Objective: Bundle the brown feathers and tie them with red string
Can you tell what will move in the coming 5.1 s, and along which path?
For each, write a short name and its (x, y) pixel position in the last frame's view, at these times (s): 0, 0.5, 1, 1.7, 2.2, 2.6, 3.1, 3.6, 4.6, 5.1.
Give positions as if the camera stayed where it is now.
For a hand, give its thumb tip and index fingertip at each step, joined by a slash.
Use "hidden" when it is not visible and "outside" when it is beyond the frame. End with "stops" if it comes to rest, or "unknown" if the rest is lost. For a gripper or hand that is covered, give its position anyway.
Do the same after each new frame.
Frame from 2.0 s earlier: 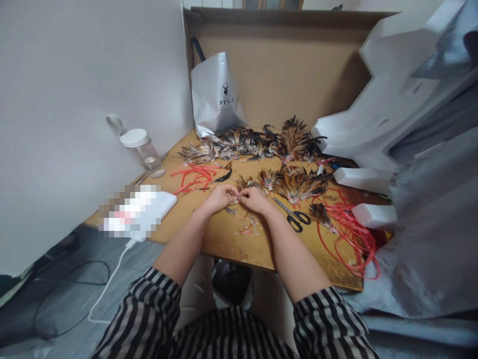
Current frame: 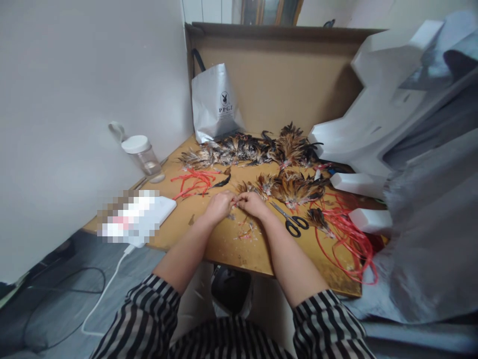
small bunch of brown feathers: (240, 192) (240, 191) (240, 192) (240, 192) (240, 191) (239, 191) (234, 181) (232, 185) (235, 185) (237, 184)
left hand: (234, 203)/(236, 203) (233, 201)/(236, 202) (234, 202)/(237, 203) (234, 201)/(237, 201) (232, 199)/(233, 200) (229, 200)/(230, 201) (232, 190)/(232, 188) (241, 199)/(241, 198) (235, 193)/(233, 196) (234, 192)/(233, 195)
right hand: (238, 204)/(236, 203) (240, 203)/(239, 203) (239, 203)/(238, 204) (239, 203)/(236, 203) (244, 200)/(241, 200) (245, 198)/(243, 199) (242, 188)/(240, 191) (240, 191)/(240, 192) stops

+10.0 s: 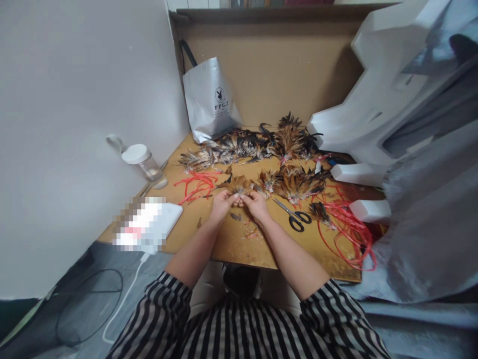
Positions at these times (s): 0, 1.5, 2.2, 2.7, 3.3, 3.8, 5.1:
small bunch of brown feathers: (239, 187) (253, 193) (249, 194) (253, 192) (240, 201) stops
left hand: (240, 194)/(235, 197) (228, 189)/(229, 190) (229, 189)/(231, 192) (231, 190)/(232, 193) (232, 190)/(233, 193) (234, 191)/(234, 193) (241, 198)/(241, 195)
right hand: (239, 195)/(241, 198) (282, 186)/(281, 186) (261, 190)/(260, 189) (267, 188)/(265, 187) (250, 199)/(249, 199) (255, 199)/(254, 199) (243, 194)/(243, 196)

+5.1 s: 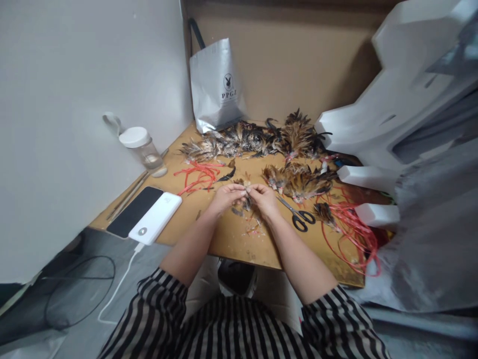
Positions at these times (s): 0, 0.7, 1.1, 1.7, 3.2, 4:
left hand: (245, 193)/(245, 190) (244, 190)/(245, 191) (246, 193)/(246, 194) (240, 187)/(239, 189) (235, 183)/(234, 185) (243, 191)/(245, 191)
right hand: (248, 189)/(248, 190) (252, 186)/(252, 190) (250, 187)/(250, 190) (244, 191)/(244, 192) (241, 200)/(242, 201) (249, 188)/(249, 189)

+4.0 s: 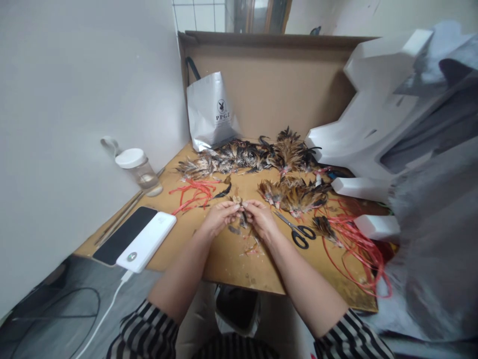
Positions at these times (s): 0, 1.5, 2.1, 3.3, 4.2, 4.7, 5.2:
left hand: (238, 207)/(240, 207) (242, 214)/(242, 213) (242, 213)/(241, 213) (233, 203)/(230, 202) (234, 205)/(233, 204) (236, 207)/(236, 206) (239, 210)/(237, 210)

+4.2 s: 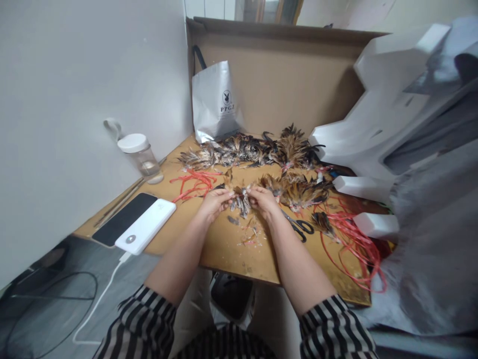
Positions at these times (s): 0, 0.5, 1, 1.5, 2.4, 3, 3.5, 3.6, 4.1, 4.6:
right hand: (247, 190)/(250, 193) (245, 191)/(248, 194) (238, 193)/(241, 197) (236, 210)/(239, 212) (244, 192)/(246, 195) (242, 192)/(245, 196) (240, 199)/(244, 203) (239, 200)/(243, 203) (239, 199)/(240, 201) (239, 196)/(244, 199)

